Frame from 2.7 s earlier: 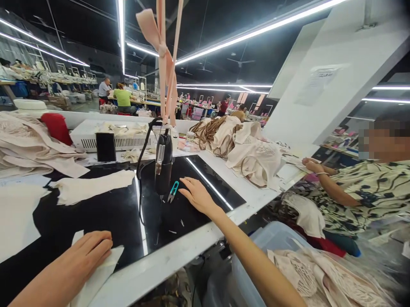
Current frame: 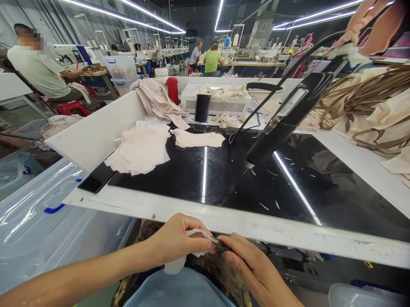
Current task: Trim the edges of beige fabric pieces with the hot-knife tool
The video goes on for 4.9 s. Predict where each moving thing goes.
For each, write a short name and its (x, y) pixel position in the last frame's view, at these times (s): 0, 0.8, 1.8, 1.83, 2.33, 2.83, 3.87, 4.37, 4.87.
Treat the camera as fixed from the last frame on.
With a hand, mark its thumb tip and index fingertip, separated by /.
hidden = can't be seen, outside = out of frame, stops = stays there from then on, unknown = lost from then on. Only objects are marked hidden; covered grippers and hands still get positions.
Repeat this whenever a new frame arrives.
teal thread snips: (219, 244) (217, 244) (215, 243) (215, 243) (214, 246) (211, 248) (270, 183) (276, 179) (276, 179)
beige fabric piece: (184, 253) (198, 244) (197, 245) (197, 245) (197, 247) (196, 250) (190, 222) (187, 209) (195, 141)
left hand: (216, 249)/(214, 250) (215, 249)/(212, 251) (214, 249)/(212, 253) (214, 249)/(212, 253) (212, 251)/(212, 255) (212, 255)/(211, 260) (215, 251)/(213, 252) (199, 185)/(201, 188) (179, 128)/(180, 131)
right hand: (225, 252)/(211, 244) (222, 249)/(210, 247) (220, 248)/(209, 250) (220, 248)/(209, 251) (217, 250)/(207, 250) (215, 250)/(209, 258) (264, 188)/(265, 174) unknown

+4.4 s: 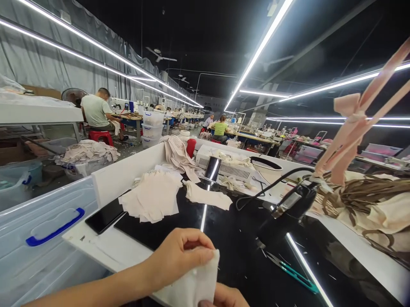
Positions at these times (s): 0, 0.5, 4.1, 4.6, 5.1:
beige fabric piece: (195, 284) (208, 196) stops
beige fabric piece: (152, 195) (152, 195) (186, 260) (179, 276) (186, 285)
left hand: (215, 255)/(214, 259) (197, 185)/(197, 187) (192, 226)/(185, 236) (202, 244)/(191, 256) (207, 252)/(193, 262)

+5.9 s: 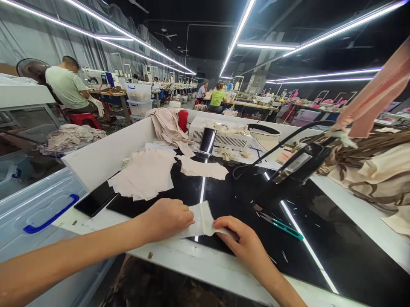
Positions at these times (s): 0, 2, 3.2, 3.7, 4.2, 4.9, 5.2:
black hot-knife tool: (291, 175) (287, 181) hidden hidden (272, 176) (286, 179) (285, 179)
beige fabric piece: (197, 221) (191, 221) hidden hidden (188, 212) (191, 221) (192, 221)
left hand: (192, 220)/(181, 225) (234, 236)/(233, 238) unknown
right hand: (218, 232)/(213, 231) (264, 181)/(275, 170) unknown

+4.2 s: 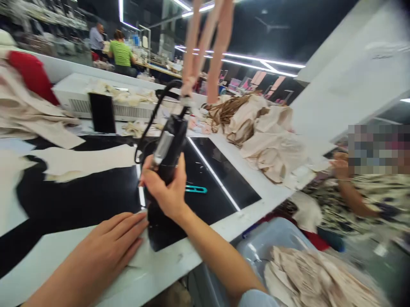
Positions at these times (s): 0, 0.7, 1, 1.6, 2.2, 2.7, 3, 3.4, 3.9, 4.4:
black hot-knife tool: (168, 155) (172, 156) (172, 156) (175, 156) (171, 158) (171, 159) (168, 157) (163, 161) (181, 161) (186, 172)
beige fabric piece: (64, 256) (77, 262) (77, 261) (76, 263) (77, 262) (76, 263) (77, 262) (76, 262) (64, 254) (71, 247)
left hand: (136, 244)/(149, 236) (145, 236)/(150, 223) (145, 237)/(150, 224) (145, 235)/(149, 225) (145, 236)/(149, 227) (144, 234)/(148, 227) (145, 235)/(149, 226) (144, 235)/(149, 225) (121, 216)/(127, 209) (147, 246)/(148, 235)
right hand: (138, 169)/(158, 163) (148, 172)/(160, 155) (147, 171)/(160, 155) (150, 169)/(164, 151) (148, 170)/(162, 150) (146, 170)/(160, 152) (143, 171)/(157, 153) (139, 171)/(153, 154) (147, 178)/(166, 159) (154, 187)/(172, 166)

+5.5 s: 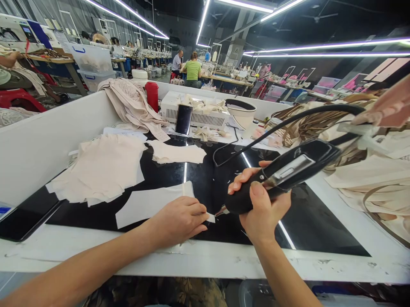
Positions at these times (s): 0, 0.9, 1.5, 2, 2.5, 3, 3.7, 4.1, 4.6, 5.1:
black hot-knife tool: (283, 175) (286, 179) (288, 183) (287, 183) (285, 181) (271, 171) (264, 169) (270, 174) (267, 177) (278, 181)
left hand: (208, 227)/(209, 219) (207, 227)/(209, 219) (200, 210)/(202, 213) (194, 210)/(197, 218) stops
right hand: (249, 179)/(261, 166) (251, 183)/(264, 171) (249, 187)/(263, 174) (249, 187)/(264, 175) (249, 185)/(264, 172) (239, 174)/(255, 164) (232, 173)/(249, 163) (239, 176)/(255, 167) (233, 182)/(248, 170) (243, 184)/(258, 173)

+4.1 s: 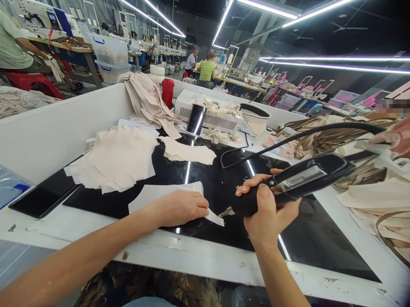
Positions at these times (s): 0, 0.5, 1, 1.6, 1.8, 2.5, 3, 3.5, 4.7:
black hot-knife tool: (292, 183) (289, 186) (301, 191) (284, 175) (273, 163) (255, 162) (248, 165) (250, 168) (243, 176)
beige fabric piece: (170, 199) (170, 198) (170, 198) (189, 200) (184, 210) (172, 220) (170, 221) (169, 223) (168, 226)
left hand: (200, 212)/(203, 218) (200, 212)/(203, 218) (199, 211)/(203, 218) (187, 200)/(191, 204) (180, 210)/(178, 216) (188, 219)/(193, 206) (186, 219)/(190, 206) (186, 220)/(191, 207) (184, 221)/(197, 202)
right hand: (257, 181)/(274, 174) (252, 186)/(267, 176) (262, 189)/(277, 180) (253, 174)/(266, 171) (242, 168)/(254, 169) (232, 166)/(241, 166) (224, 168)/(233, 167) (224, 172)/(233, 171) (216, 182)/(224, 176)

